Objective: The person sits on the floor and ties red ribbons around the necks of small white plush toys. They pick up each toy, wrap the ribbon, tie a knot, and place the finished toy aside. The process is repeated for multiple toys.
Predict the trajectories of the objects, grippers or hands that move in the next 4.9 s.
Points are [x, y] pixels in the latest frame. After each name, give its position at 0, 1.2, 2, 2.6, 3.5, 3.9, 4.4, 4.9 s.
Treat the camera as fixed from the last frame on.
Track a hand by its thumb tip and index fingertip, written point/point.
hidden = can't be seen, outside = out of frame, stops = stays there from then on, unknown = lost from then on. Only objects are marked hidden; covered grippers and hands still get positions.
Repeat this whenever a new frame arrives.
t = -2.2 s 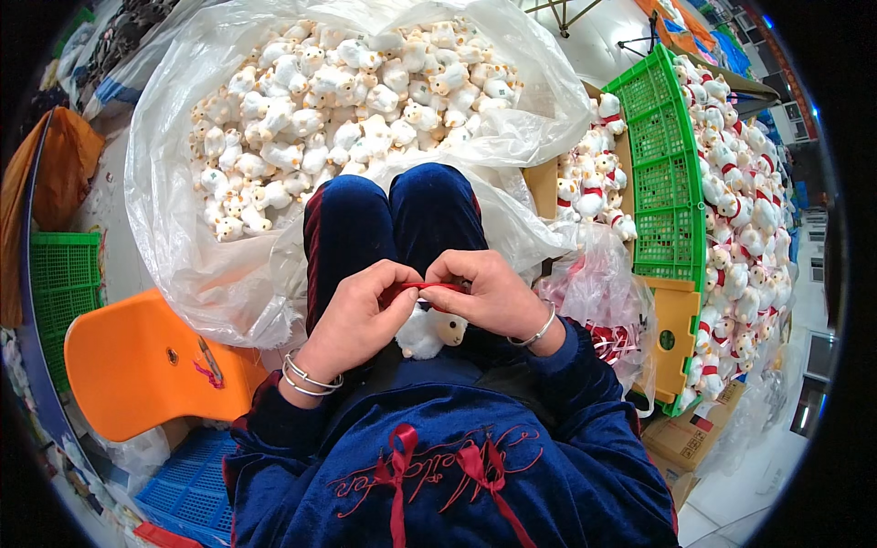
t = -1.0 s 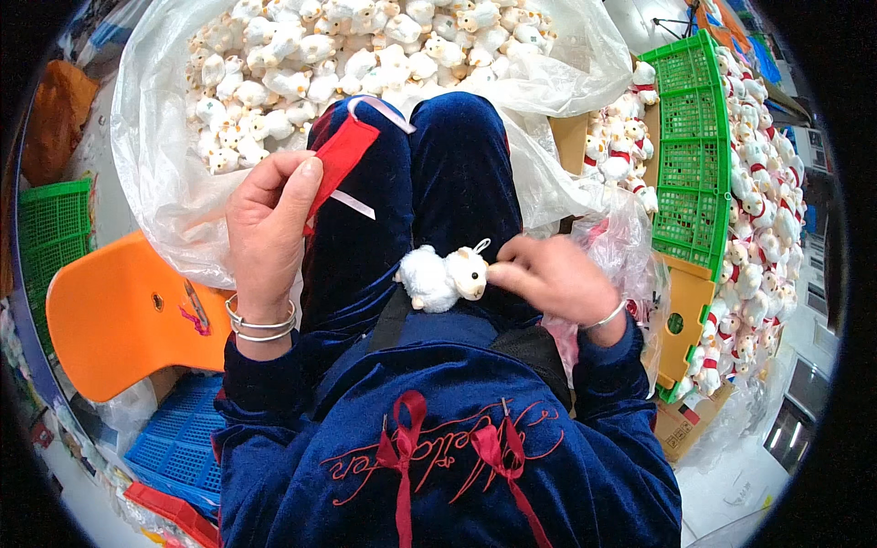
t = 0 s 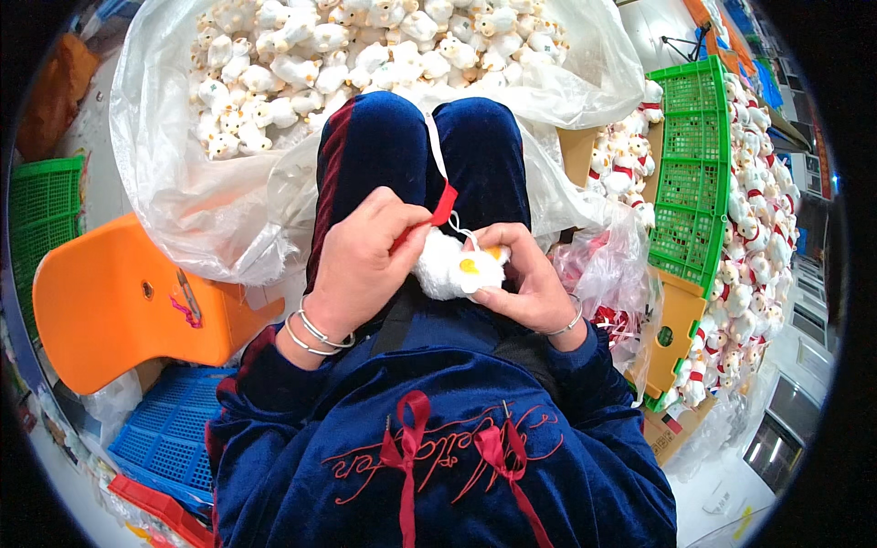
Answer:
small white plush alpaca: [455, 267] [448, 247] [426, 200] [428, 201] [444, 202] [439, 198] [443, 197] [444, 203]
red fabric band with pale pink ribbon ties: [433, 216] [423, 248] [452, 188] [410, 206] [451, 207] [442, 194] [439, 201] [439, 202]
left hand: [422, 228]/[421, 219] [448, 273]/[438, 245] [423, 212]/[420, 197] [422, 212]/[399, 212] [437, 212]/[414, 205] [436, 201]/[416, 197] [433, 206]/[416, 197] [429, 209]/[426, 207]
right hand: [474, 296]/[476, 244] [551, 256]/[581, 165] [463, 188]/[457, 194] [458, 196]/[462, 192] [456, 213]/[470, 217] [452, 195]/[464, 197] [442, 210]/[453, 210] [449, 214]/[452, 204]

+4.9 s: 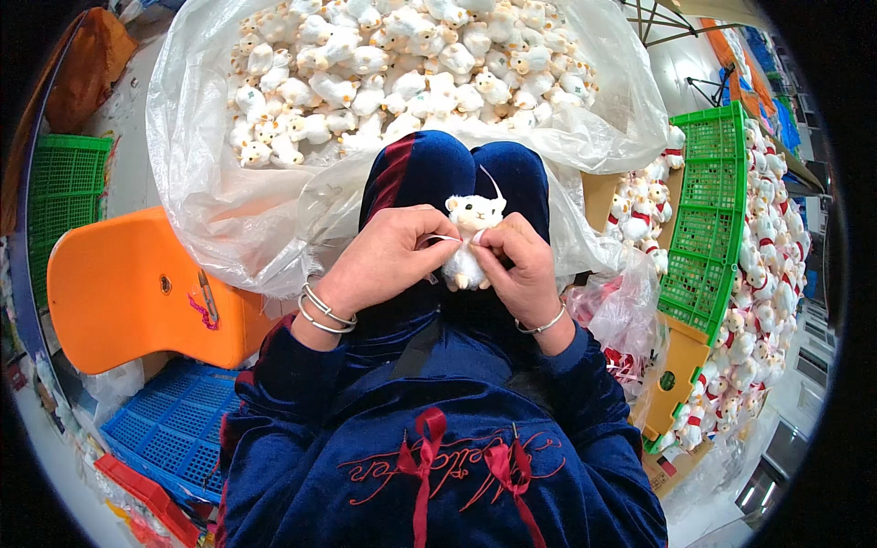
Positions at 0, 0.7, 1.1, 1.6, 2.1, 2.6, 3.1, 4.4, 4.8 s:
red fabric band with pale pink ribbon ties: [465, 240] [460, 243] [451, 247] [467, 247] [463, 248] [463, 247] [487, 238] [484, 240] [472, 239]
left hand: [455, 245]/[452, 243] [458, 218]/[465, 236] [439, 205]/[456, 220] [467, 273]/[471, 242] [464, 255]/[462, 244] [458, 264]/[457, 257] [458, 245]/[462, 237] [443, 281]/[472, 252] [459, 246]/[460, 230]
right hand: [473, 251]/[477, 242] [471, 261]/[472, 249] [468, 258]/[466, 247] [476, 253]/[474, 240] [482, 253]/[479, 242] [476, 244]/[478, 230] [520, 236]/[513, 233] [485, 242]/[487, 234] [483, 246]/[485, 238]

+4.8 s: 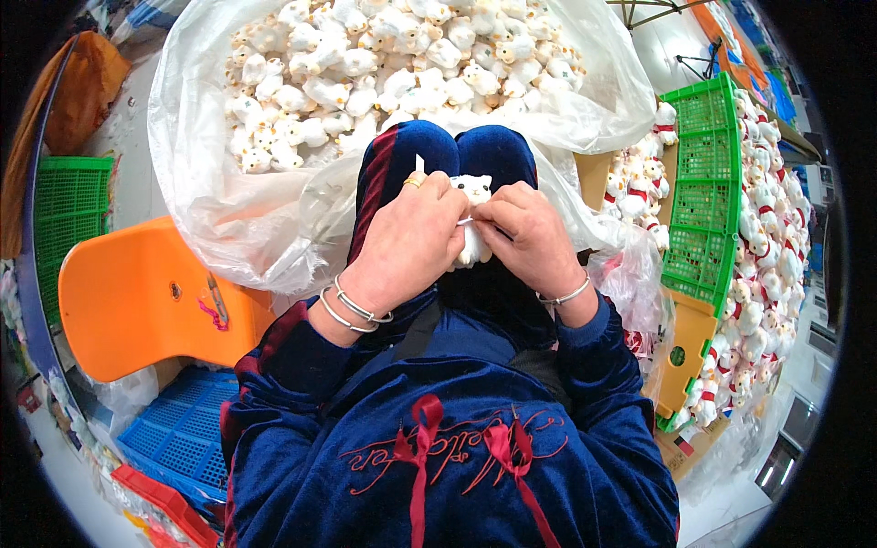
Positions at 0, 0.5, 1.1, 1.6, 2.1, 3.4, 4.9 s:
red fabric band with pale pink ribbon ties: [467, 221] [467, 218] [458, 222] [457, 225] [462, 222] [481, 219] [486, 208]
left hand: [455, 228]/[455, 212] [461, 218]/[445, 213] [459, 226]/[442, 223] [449, 229]/[445, 220] [458, 227]/[452, 222] [468, 222]/[467, 213] [470, 220]/[473, 211]
right hand: [478, 227]/[480, 219] [477, 229]/[479, 223] [476, 230]/[479, 223] [470, 232]/[476, 225] [476, 230]/[478, 223] [491, 261]/[487, 253] [486, 221]/[487, 211]

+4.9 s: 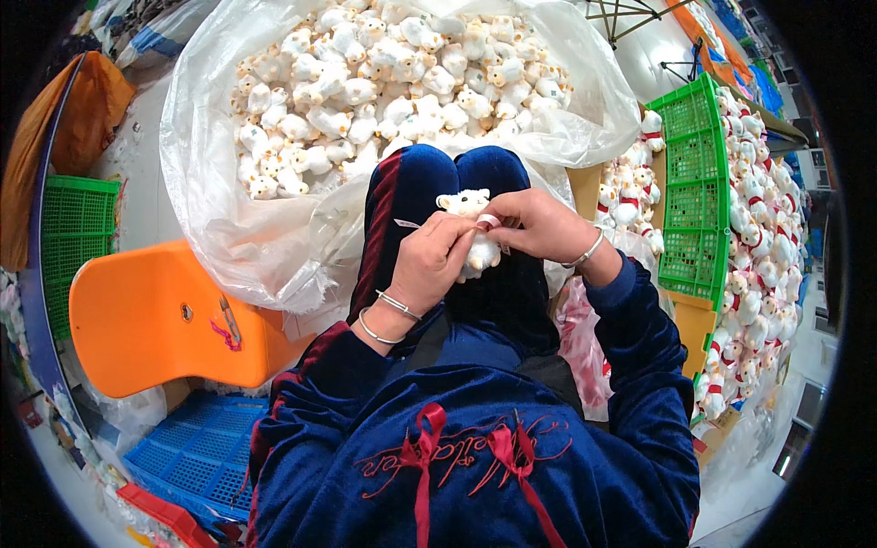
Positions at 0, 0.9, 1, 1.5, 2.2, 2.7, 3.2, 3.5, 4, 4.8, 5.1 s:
red fabric band with pale pink ribbon ties: [485, 223] [476, 225] [477, 225] [475, 229] [479, 230] [464, 233] [460, 230] [460, 233] [471, 237] stops
left hand: [472, 235]/[474, 226] [468, 227]/[467, 221] [469, 227]/[468, 221] [473, 235]/[471, 229] [469, 239]/[464, 231] [447, 249]/[437, 246] [428, 226]/[437, 237] [455, 237]/[451, 260] [478, 242]/[480, 250] [476, 237]/[480, 247] [477, 256]/[478, 251]
right hand: [486, 235]/[486, 226] [483, 235]/[481, 231] [480, 231]/[483, 225] [474, 231]/[477, 221] [512, 201]/[503, 213] [481, 227]/[497, 230] [471, 249]/[479, 220] [475, 252]/[483, 233] [473, 243]/[482, 233] [476, 238]/[478, 229] [476, 239]/[479, 227]

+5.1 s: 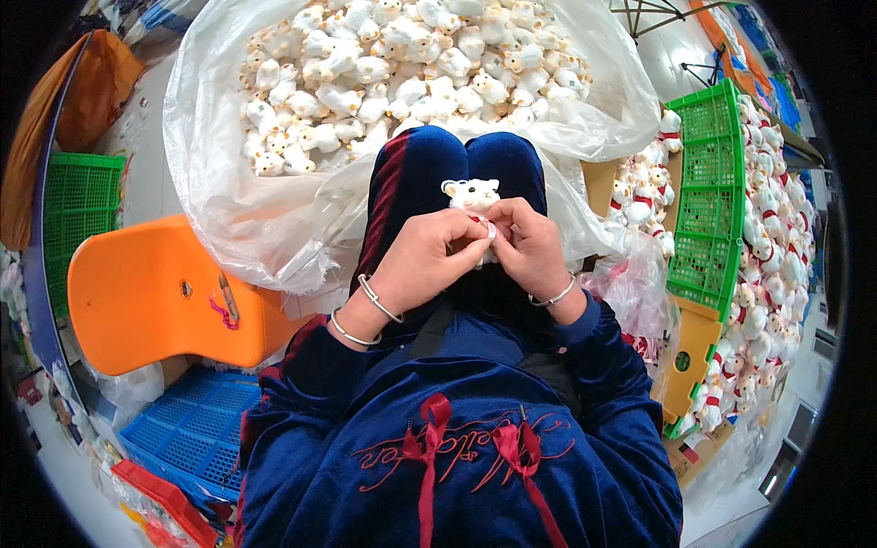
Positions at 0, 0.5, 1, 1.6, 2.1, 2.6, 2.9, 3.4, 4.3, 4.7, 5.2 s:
left hand: [484, 246]/[485, 242] [477, 241]/[478, 233] [479, 233]/[474, 227] [485, 229]/[483, 222] [484, 226]/[484, 218] [483, 230]/[484, 220] [482, 231]/[482, 221] [484, 227]/[483, 218] [486, 226]/[485, 217] [486, 223]/[484, 216] [486, 234]/[490, 225]
right hand: [484, 228]/[488, 216] [486, 234]/[490, 226] [492, 222]/[492, 222] [495, 222]/[494, 220] [603, 168]/[580, 174] [522, 234]/[509, 234] [507, 239]/[502, 236] [502, 247]/[495, 234] [505, 236]/[502, 223] [495, 222]/[494, 215] [499, 214]/[500, 212]

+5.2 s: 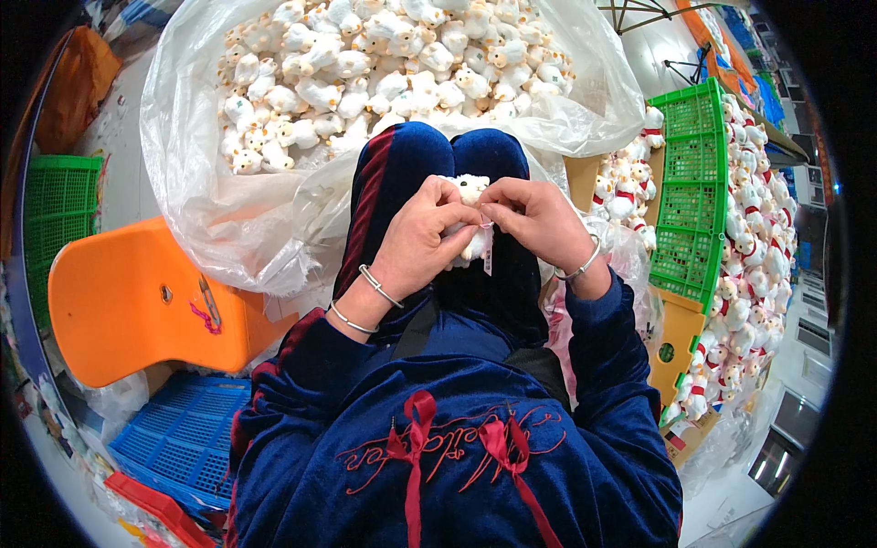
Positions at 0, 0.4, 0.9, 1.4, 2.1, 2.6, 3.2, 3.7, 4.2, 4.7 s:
left hand: [472, 232]/[476, 222] [472, 228]/[468, 220] [473, 218]/[468, 216] [472, 219]/[467, 217] [472, 223]/[467, 218] [468, 224]/[467, 217] [467, 222]/[465, 216] [461, 223]/[455, 219] [463, 218]/[449, 219] [463, 224]/[454, 228]
right hand: [485, 212]/[485, 209] [479, 209]/[486, 209] [483, 223]/[483, 217] [480, 223]/[484, 214] [483, 223]/[484, 212] [481, 225]/[482, 215] [479, 225]/[481, 216] [489, 226]/[494, 218] [519, 219]/[513, 219] [495, 265]/[493, 257]

